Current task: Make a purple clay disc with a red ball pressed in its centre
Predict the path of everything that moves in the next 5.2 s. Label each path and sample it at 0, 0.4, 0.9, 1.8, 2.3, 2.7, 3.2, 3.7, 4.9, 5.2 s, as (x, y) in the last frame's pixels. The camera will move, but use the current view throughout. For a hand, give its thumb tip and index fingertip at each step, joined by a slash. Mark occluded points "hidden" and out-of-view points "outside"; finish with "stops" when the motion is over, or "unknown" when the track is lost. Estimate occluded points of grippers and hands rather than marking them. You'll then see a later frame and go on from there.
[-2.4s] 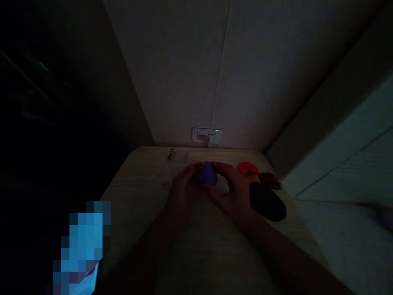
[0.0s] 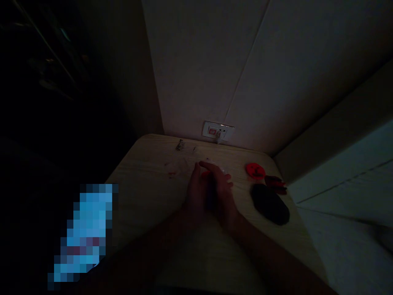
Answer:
purple clay disc: (211, 193) (218, 177) (221, 177) (220, 179) (218, 175) (220, 175) (217, 189) (219, 186) (220, 181) (219, 185)
left hand: (200, 159)/(226, 169) (211, 160)/(219, 163) (224, 175)/(222, 170) (220, 171)/(219, 168) (222, 174)/(220, 168) (223, 175)/(218, 165) (215, 171)/(218, 176) (219, 171)/(220, 178) (222, 178)/(218, 172) (219, 174)/(219, 177)
right hand: (226, 182)/(208, 164) (219, 174)/(224, 171) (225, 170)/(224, 170) (221, 177)/(217, 169) (223, 175)/(221, 164) (226, 170)/(224, 170) (220, 174)/(219, 191) (229, 172)/(224, 192) (226, 169)/(219, 178) (223, 170)/(221, 184)

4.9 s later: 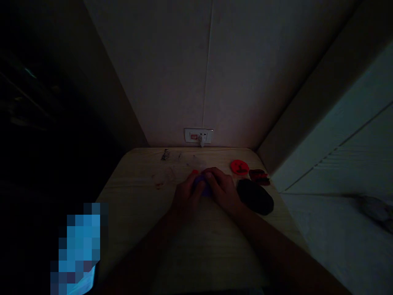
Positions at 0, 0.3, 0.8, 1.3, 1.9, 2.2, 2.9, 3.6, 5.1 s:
left hand: (204, 181)/(203, 175) (200, 177)/(204, 180) (201, 177)/(203, 179) (207, 181)/(206, 182) (207, 181)/(207, 185) (206, 179)/(205, 181) (209, 184)/(206, 189) (201, 179)/(202, 182) (201, 174)/(202, 172)

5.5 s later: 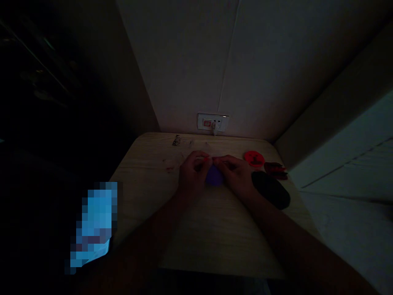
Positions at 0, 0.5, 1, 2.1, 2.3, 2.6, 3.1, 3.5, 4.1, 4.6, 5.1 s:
purple clay disc: (214, 174) (215, 168) (212, 163) (215, 167) (214, 168) (212, 168) (213, 170) (213, 167) (217, 168) (219, 167) (220, 169)
left hand: (213, 160)/(209, 157) (210, 160)/(212, 160) (211, 160)/(211, 157) (214, 164)/(216, 156) (213, 162)/(211, 155) (212, 161)/(212, 156) (210, 160)/(212, 160) (213, 161)/(211, 157) (218, 166)/(212, 158) (220, 168)/(217, 164) (220, 170)/(218, 163)
right hand: (214, 161)/(212, 161) (218, 157)/(217, 153) (215, 162)/(213, 159) (218, 158)/(216, 160) (216, 158)/(216, 160) (216, 160)/(213, 153) (214, 163)/(210, 160) (215, 159)/(212, 155) (217, 159)/(214, 160) (219, 157)/(216, 160) (220, 157)/(218, 161)

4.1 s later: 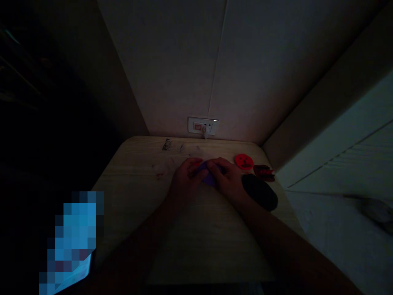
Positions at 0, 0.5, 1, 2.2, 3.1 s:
left hand: (209, 171)/(203, 163) (211, 174)/(208, 168) (211, 175)/(210, 168) (206, 169)/(206, 163) (206, 170)/(203, 166)

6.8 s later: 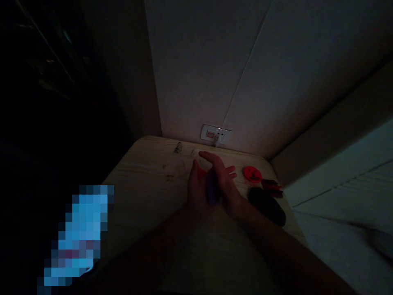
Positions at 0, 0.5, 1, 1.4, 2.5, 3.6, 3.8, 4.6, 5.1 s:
purple clay disc: (212, 189) (236, 171) (232, 177) (227, 183) (230, 183) (230, 179) (229, 178) (234, 172) (234, 175)
right hand: (223, 175)/(201, 154) (230, 173)/(237, 170) (235, 170)/(231, 171) (235, 171)/(233, 185) (228, 184)/(227, 168) (232, 182)/(231, 167) (230, 184)/(228, 169) (237, 173)/(244, 177) (238, 176)/(242, 169)

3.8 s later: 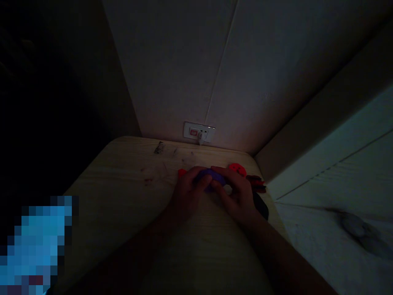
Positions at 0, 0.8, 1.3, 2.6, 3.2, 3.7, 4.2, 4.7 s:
purple clay disc: (211, 179) (216, 172) (216, 175) (207, 198) (207, 199) (206, 196) (199, 193) (203, 191)
left hand: (212, 175)/(212, 174) (213, 174)/(218, 167) (209, 175)/(216, 170) (207, 184)/(210, 192) (206, 184)/(208, 193) (205, 186)/(209, 193) (204, 184)/(206, 190) (203, 189)/(208, 191)
right hand: (212, 184)/(210, 169) (220, 172)/(227, 176) (220, 175)/(224, 168) (211, 192)/(210, 187) (209, 194)/(205, 186) (211, 195)/(211, 195) (208, 195)/(205, 190) (210, 196)/(207, 188)

